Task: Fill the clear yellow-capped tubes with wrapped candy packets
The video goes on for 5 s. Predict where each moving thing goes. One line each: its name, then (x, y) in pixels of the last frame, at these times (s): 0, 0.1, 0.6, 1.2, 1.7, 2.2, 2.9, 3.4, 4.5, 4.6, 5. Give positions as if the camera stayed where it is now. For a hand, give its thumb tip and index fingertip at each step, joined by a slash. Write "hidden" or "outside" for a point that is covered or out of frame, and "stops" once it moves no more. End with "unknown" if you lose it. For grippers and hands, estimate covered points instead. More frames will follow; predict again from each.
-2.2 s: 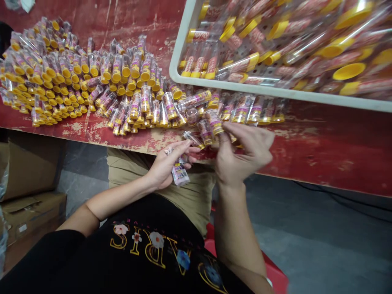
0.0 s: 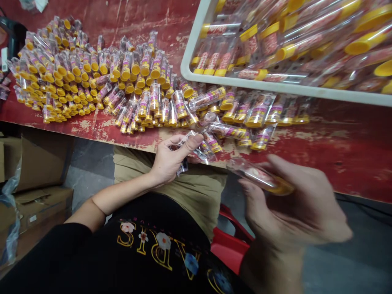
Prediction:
bunch of printed plastic wrappers: (182, 160) (182, 160) (184, 165) (185, 166) (189, 170) (186, 172) (183, 164) (183, 158) (206, 168) (205, 169) (203, 169)
clear yellow-capped tube: (260, 176) (247, 178) (258, 180) (220, 165) (219, 166) (217, 163) hidden hidden hidden hidden hidden
clear yellow-capped tube: hidden hidden hidden hidden hidden hidden (296, 44) hidden (358, 171) (347, 169) (291, 161)
left hand: (212, 133)/(195, 148) (213, 135)/(197, 148) (213, 138)/(205, 149) (228, 161)/(213, 147) (230, 173)/(224, 159) (217, 151)/(214, 150) (192, 140)/(195, 128) (204, 122)/(205, 128) (238, 136)/(214, 153) (236, 136)/(213, 153) (236, 135)/(218, 147)
right hand: (228, 174)/(263, 160) (225, 176)/(261, 164) (237, 178)/(272, 168) (220, 183)/(242, 165) (225, 176)/(241, 170) (225, 171)/(238, 165) (348, 49)/(297, 66) unknown

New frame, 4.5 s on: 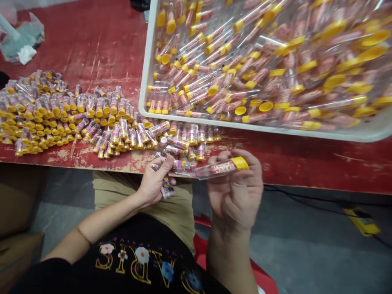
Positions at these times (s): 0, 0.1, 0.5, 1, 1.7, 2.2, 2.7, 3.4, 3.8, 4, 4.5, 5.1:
bunch of printed plastic wrappers: (165, 180) (165, 181) (164, 181) (163, 180) (158, 180) (157, 176) (162, 174) (154, 180) (160, 189) (161, 189) (163, 191) (170, 190)
clear yellow-capped tube: (222, 168) (220, 168) (202, 167) (175, 170) (175, 140) stops
clear yellow-capped tube: hidden hidden hidden hidden hidden hidden (179, 180) (167, 219) (187, 185) (187, 187) (178, 178) (186, 176)
left hand: (175, 155)/(170, 168) (174, 155)/(170, 168) (174, 155)/(172, 163) (188, 175)/(181, 154) (161, 156)/(162, 152) (154, 154)/(154, 146) (166, 156)/(166, 146) (156, 148)/(157, 159) (165, 155)/(165, 165) (166, 156)/(167, 165) (186, 174)/(181, 159) (199, 185)/(188, 156)
right hand: (240, 170)/(230, 153) (238, 169)/(231, 153) (209, 172)/(218, 159) (184, 178)/(183, 171) (196, 135)/(195, 125) (182, 105)/(188, 99) (169, 167)/(169, 167) (170, 215)/(162, 204) (185, 190)/(194, 179) (188, 191)/(198, 181) (195, 195)/(206, 176) (194, 186)/(202, 179)

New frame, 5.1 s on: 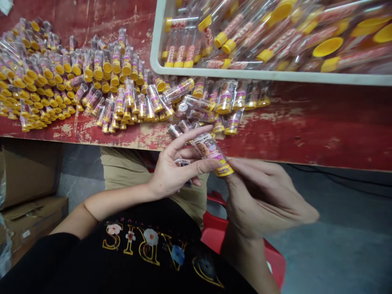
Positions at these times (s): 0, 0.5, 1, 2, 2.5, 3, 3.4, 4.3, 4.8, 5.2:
bunch of printed plastic wrappers: (184, 170) (175, 185) (167, 174) (157, 141) (155, 141) (155, 138) (155, 139) (165, 137) (179, 144) (187, 154)
clear yellow-capped tube: (214, 155) (267, 129) (245, 120) stops
clear yellow-capped tube: hidden hidden hidden (208, 142) (210, 134) (217, 147) (217, 144) (211, 145) (219, 141) (295, 117)
left hand: (229, 166)/(213, 126) (212, 161)/(208, 156) (180, 163)/(180, 149) (172, 125)/(171, 127) (167, 115)/(164, 126) (170, 115)/(164, 125) (172, 113)/(163, 121) (205, 124)/(188, 109) (234, 141)/(201, 103) (198, 123)/(205, 125)
right hand: (216, 165)/(235, 158) (269, 141)/(273, 136) (292, 49)/(291, 33) (185, 128)/(188, 130) (181, 125)/(185, 127) (188, 144)/(195, 132) (213, 138)/(205, 128) (218, 164)/(228, 140) (219, 155)/(240, 142) (284, 133)/(292, 126)

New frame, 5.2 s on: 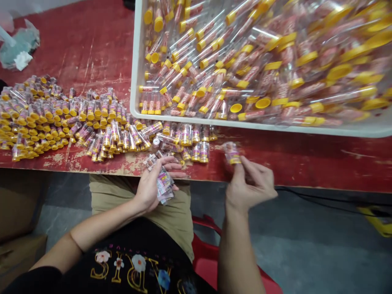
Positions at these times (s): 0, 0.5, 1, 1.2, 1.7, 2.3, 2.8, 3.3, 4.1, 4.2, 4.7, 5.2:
bunch of printed plastic wrappers: (163, 181) (160, 179) (160, 176) (164, 181) (153, 182) (152, 190) (148, 183) (153, 183) (159, 190) (159, 187) (156, 188) (158, 182)
clear yellow-capped tube: (232, 153) (217, 152) stops
clear yellow-capped tube: hidden hidden (216, 157) (195, 164) (197, 168) (189, 182) (175, 185) (177, 185) (222, 167) (256, 158) (226, 148) (226, 148)
left hand: (166, 158)/(175, 157) (166, 154)/(172, 155) (166, 149)/(174, 151) (168, 150)/(176, 150) (158, 157)/(162, 161) (161, 159)/(153, 170) (171, 166)/(158, 172) (181, 182)/(171, 183) (169, 165)/(176, 173) (164, 162)/(173, 171) (159, 162)/(171, 164) (154, 156)/(171, 150)
right hand: (230, 164)/(235, 158) (224, 101)/(241, 107) (202, 155)/(192, 154) (168, 161)/(172, 164) (174, 164)/(176, 166) (194, 181)/(201, 169) (186, 199)/(188, 184) (178, 214)/(178, 198) (228, 175)/(235, 173) (258, 171)/(264, 169) (239, 118)/(229, 118) (234, 107)/(240, 103)

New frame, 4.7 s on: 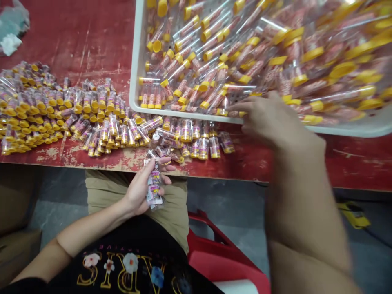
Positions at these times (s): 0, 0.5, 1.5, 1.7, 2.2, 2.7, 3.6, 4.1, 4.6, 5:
bunch of printed plastic wrappers: (154, 185) (156, 178) (149, 183) (147, 184) (148, 185) (151, 187) (159, 198) (159, 186) (148, 176) (144, 177)
clear yellow-capped tube: hidden (240, 107) (179, 172) (180, 171) (175, 181) (172, 184) (227, 169) (234, 148) stops
clear yellow-capped tube: hidden hidden hidden hidden hidden hidden hidden (290, 111) (221, 128) (171, 170)
left hand: (158, 158)/(171, 160) (153, 151)/(170, 145) (152, 148)/(151, 162) (151, 151)/(149, 164) (167, 171)/(159, 164) (179, 189)/(172, 163) (174, 176)/(172, 166) (170, 167)/(168, 157) (154, 151)/(157, 155) (147, 152)/(147, 163)
right hand: (239, 114)/(229, 114) (236, 103)/(242, 98) (169, 171)/(170, 153) (174, 177)/(177, 163) (172, 190)/(188, 164) (179, 202)/(187, 184) (234, 176)/(242, 172) (262, 114)/(263, 111) (195, 130)/(197, 128) (166, 159)/(164, 153)

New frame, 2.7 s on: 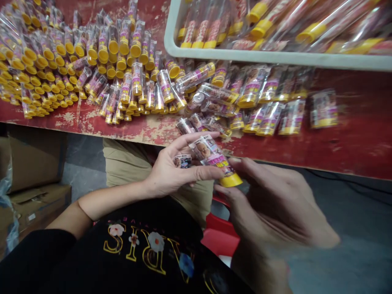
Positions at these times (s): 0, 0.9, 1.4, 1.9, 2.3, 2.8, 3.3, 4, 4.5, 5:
bunch of printed plastic wrappers: (183, 163) (188, 177) (191, 162) (177, 150) (173, 150) (176, 157) (180, 150) (192, 154) (191, 161) (177, 145)
clear yellow-capped tube: (216, 162) (309, 147) (348, 111) stops
clear yellow-capped tube: hidden hidden outside (371, 59) (215, 142) (235, 154) (215, 145) (224, 143) (293, 94) (293, 94)
left hand: (233, 172)/(218, 132) (217, 151)/(211, 138) (213, 139)/(210, 125) (193, 114)/(195, 120) (186, 113)/(178, 131) (195, 116)/(184, 135) (227, 144)/(212, 115) (243, 152)/(230, 115) (216, 139)/(207, 118) (202, 108)/(199, 115)
right hand: (218, 185)/(253, 165) (320, 159)/(346, 154) outside (291, 70)/(298, 64) (214, 125)/(207, 118) (211, 158)/(234, 137) unknown

